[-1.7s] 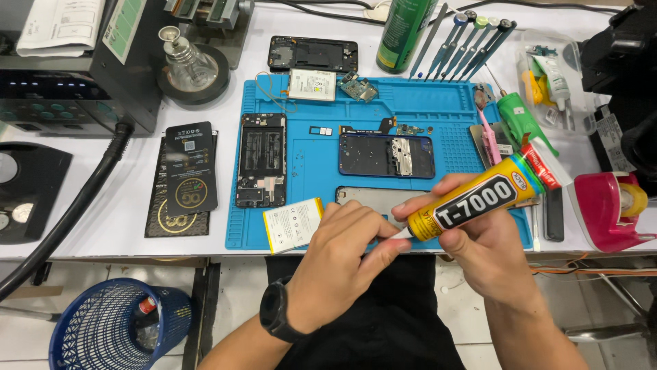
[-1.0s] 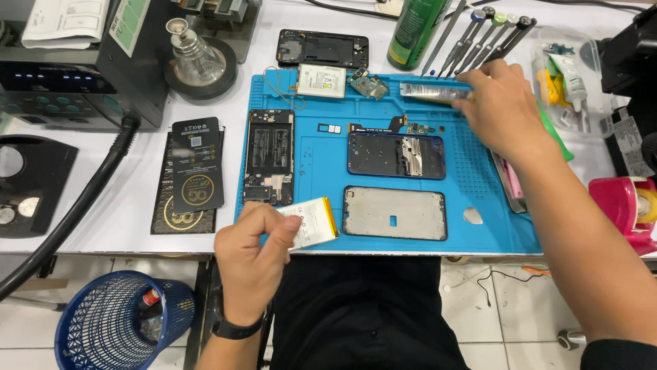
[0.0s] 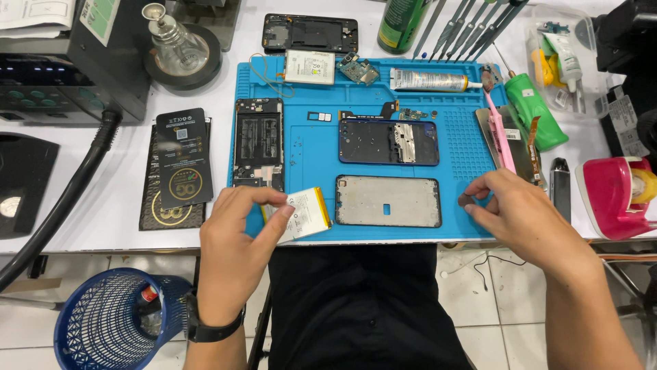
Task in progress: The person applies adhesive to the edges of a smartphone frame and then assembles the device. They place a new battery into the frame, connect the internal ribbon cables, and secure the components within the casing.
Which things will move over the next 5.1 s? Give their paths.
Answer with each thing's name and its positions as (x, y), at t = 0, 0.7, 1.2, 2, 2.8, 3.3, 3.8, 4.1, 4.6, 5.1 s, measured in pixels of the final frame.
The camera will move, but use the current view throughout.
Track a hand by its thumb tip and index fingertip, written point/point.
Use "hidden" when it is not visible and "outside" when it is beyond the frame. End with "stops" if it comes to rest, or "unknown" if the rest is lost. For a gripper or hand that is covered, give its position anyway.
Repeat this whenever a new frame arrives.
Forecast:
white battery with yellow edges: (299, 215) (297, 213) (297, 218) (194, 167) (215, 141) (213, 148) stops
replacement phone screen with orange ribbon cable: (184, 158) (184, 158) (184, 158) (184, 158) (184, 158) (121, 164) (110, 172) (109, 177) hidden (361, 237)
black and gold screen packaging sleeve: (172, 183) (172, 183) (172, 183) (172, 183) (172, 183) (172, 183) (126, 184) (107, 184) (147, 177) (147, 177)
left hand: (286, 209)/(281, 204) (305, 236)/(290, 191) (299, 226)/(288, 212) (179, 169)/(167, 146) (201, 141)/(191, 119) (210, 152)/(190, 131) (172, 166)/(140, 138) (181, 174)/(139, 145) (145, 208)/(194, 148) (328, 225)/(383, 195)
right hand: (471, 208)/(470, 203) (486, 202)/(474, 191) (488, 206)/(483, 197) (480, 204)/(476, 200) (477, 201)/(475, 197) (474, 200)/(471, 196) (475, 200)/(472, 195) (473, 200)/(471, 195) (477, 203)/(475, 197) (452, 211)/(438, 162)

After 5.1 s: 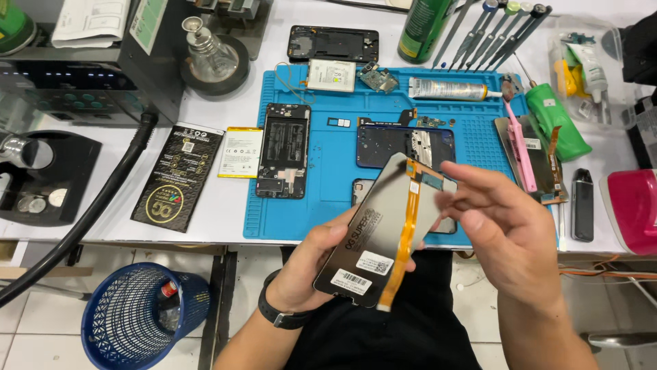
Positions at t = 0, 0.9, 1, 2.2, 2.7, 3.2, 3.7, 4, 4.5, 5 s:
replacement phone screen with orange ribbon cable: (378, 230) (411, 255) (410, 256) (396, 222) (387, 244) (398, 271) (505, 207) (478, 210) (430, 232) (395, 224)
left hand: (346, 223)/(400, 198) (373, 257)/(414, 260) (376, 258)/(417, 262) (363, 221)/(354, 196) (362, 222)/(359, 201) (382, 243)/(390, 211) (340, 205)/(336, 218) (349, 218)/(338, 248) (363, 227)/(362, 244) (351, 219)/(348, 208)
right hand: (467, 215)/(454, 169) (472, 231)/(451, 226) (462, 232)/(451, 227) (442, 219)/(451, 211) (422, 273)/(399, 244) (427, 260)/(364, 259) (549, 211)/(470, 194) (528, 220)/(445, 199) (487, 229)/(399, 239) (496, 213)/(397, 225)

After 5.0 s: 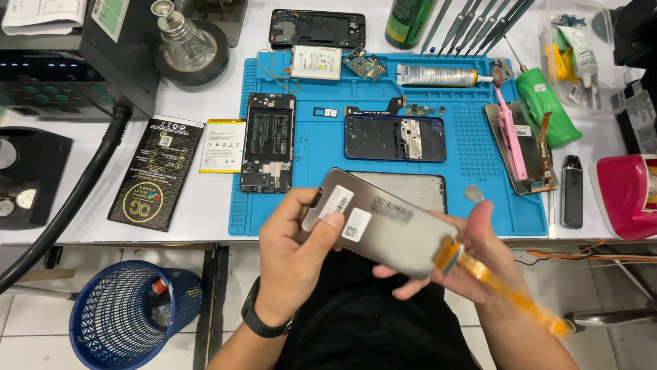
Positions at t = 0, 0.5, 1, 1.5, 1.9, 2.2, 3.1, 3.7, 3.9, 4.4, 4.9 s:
replacement phone screen with orange ribbon cable: (380, 223) (396, 204) (378, 284) (369, 303) (365, 307) (358, 307) (358, 309) (357, 310) (355, 309) (357, 308) (363, 308)
left hand: (336, 215)/(334, 203) (353, 228)/(339, 201) (349, 237)/(348, 212) (374, 242)/(379, 231) (372, 244)/(382, 239) (369, 243)/(378, 242) (371, 246)/(364, 260) (363, 247)/(370, 252) (368, 246)/(369, 256) (356, 247)/(377, 248) (371, 245)/(375, 253)
right hand: (486, 205)/(385, 219) (455, 204)/(465, 171) (419, 236)/(407, 210) (389, 248)/(379, 240) (381, 339)/(406, 327) (352, 336)/(398, 325) (376, 315)/(402, 311) (361, 325)/(395, 317) (366, 316)/(392, 312) (375, 303)/(398, 302) (388, 251)/(384, 253)

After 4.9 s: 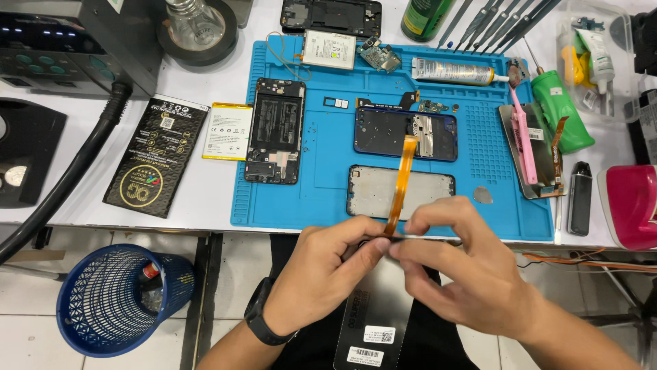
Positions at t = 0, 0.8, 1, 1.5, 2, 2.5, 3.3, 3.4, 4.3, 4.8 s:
replacement phone screen with orange ribbon cable: (374, 306) (377, 307) (381, 308) (399, 300) (389, 301) (386, 299) (384, 302) (384, 302) (388, 306) (389, 306)
left hand: (384, 242)/(387, 251) (379, 254)/(388, 244) (382, 260)/(398, 248) (381, 263)/(405, 245) (378, 277)/(401, 247) (379, 241)/(391, 248) (383, 249)/(368, 259) (388, 249)/(368, 257) (384, 263)/(371, 266) (384, 266)/(376, 264)
right hand: (402, 249)/(400, 251) (494, 285)/(492, 285) (498, 319)/(492, 301) (450, 285)/(421, 280) (393, 288)/(388, 285) (383, 290)/(384, 299) (396, 286)/(401, 298) (404, 273)/(413, 263) (394, 262)/(394, 245) (397, 263)/(398, 246)

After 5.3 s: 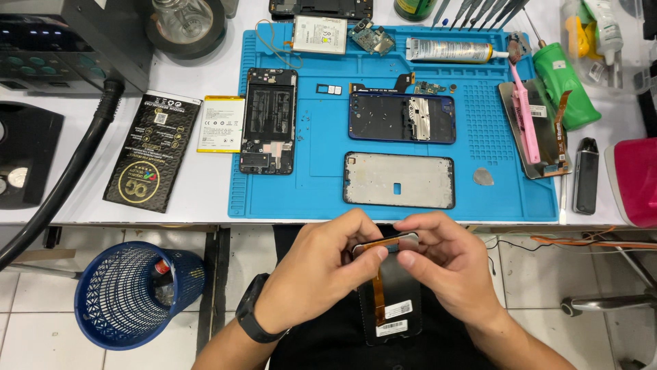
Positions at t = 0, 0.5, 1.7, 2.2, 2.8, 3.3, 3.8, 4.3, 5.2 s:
replacement phone screen with orange ribbon cable: (389, 291) (461, 248) (559, 164) (556, 162) (555, 163) (573, 172) (467, 209) (437, 214) (394, 206)
grey phone frame with black rim: (398, 181) (398, 181) (397, 183) (393, 180) (411, 181) (379, 209) (375, 213) (371, 209) (369, 206)
left hand: (382, 252)/(374, 254) (376, 211)/(383, 211) (362, 209)/(344, 139) (388, 221)/(347, 118) (431, 226)/(396, 126) (352, 190)/(384, 147) (351, 217)/(383, 154) (356, 230)/(371, 150) (369, 228)/(380, 166)
right hand: (402, 254)/(400, 227) (404, 278)/(471, 179) (578, 180)/(541, 135) (580, 178)/(536, 131) (575, 180)/(544, 127) (547, 218)/(559, 140) (451, 273)/(479, 186) (430, 277)/(447, 193) (395, 260)/(397, 179)

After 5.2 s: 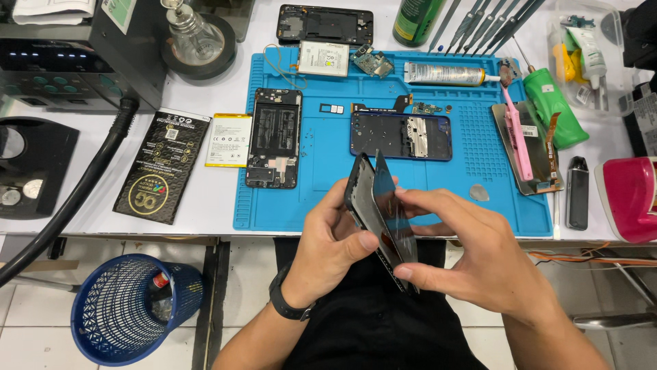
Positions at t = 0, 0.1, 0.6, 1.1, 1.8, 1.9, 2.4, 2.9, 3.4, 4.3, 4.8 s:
replacement phone screen with orange ribbon cable: (395, 219) (393, 219) (391, 217) (390, 218) (374, 205) (370, 203) (365, 201) (362, 200) (357, 197) (346, 194) (343, 195)
grey phone frame with black rim: (372, 218) (370, 218) (373, 221) (373, 222) (361, 216) (358, 214) (353, 213) (350, 211) (346, 209) (336, 205) (335, 205)
left hand: (372, 238)/(382, 181) (372, 237)/(382, 180) (372, 232)/(379, 180) (373, 232)/(371, 174) (352, 209)/(361, 168) (349, 205)/(361, 169) (342, 202)/(353, 164) (339, 201)/(351, 165) (335, 197)/(347, 165) (323, 192)/(333, 157) (326, 200)/(332, 160)
right hand: (396, 271)/(398, 194) (395, 271)/(397, 195) (396, 270)/(397, 196) (394, 270)/(393, 195) (380, 257)/(374, 180) (377, 255)/(371, 179) (370, 252)/(367, 185) (369, 250)/(366, 186) (363, 247)/(363, 182) (351, 243)/(351, 184) (352, 254)/(350, 184)

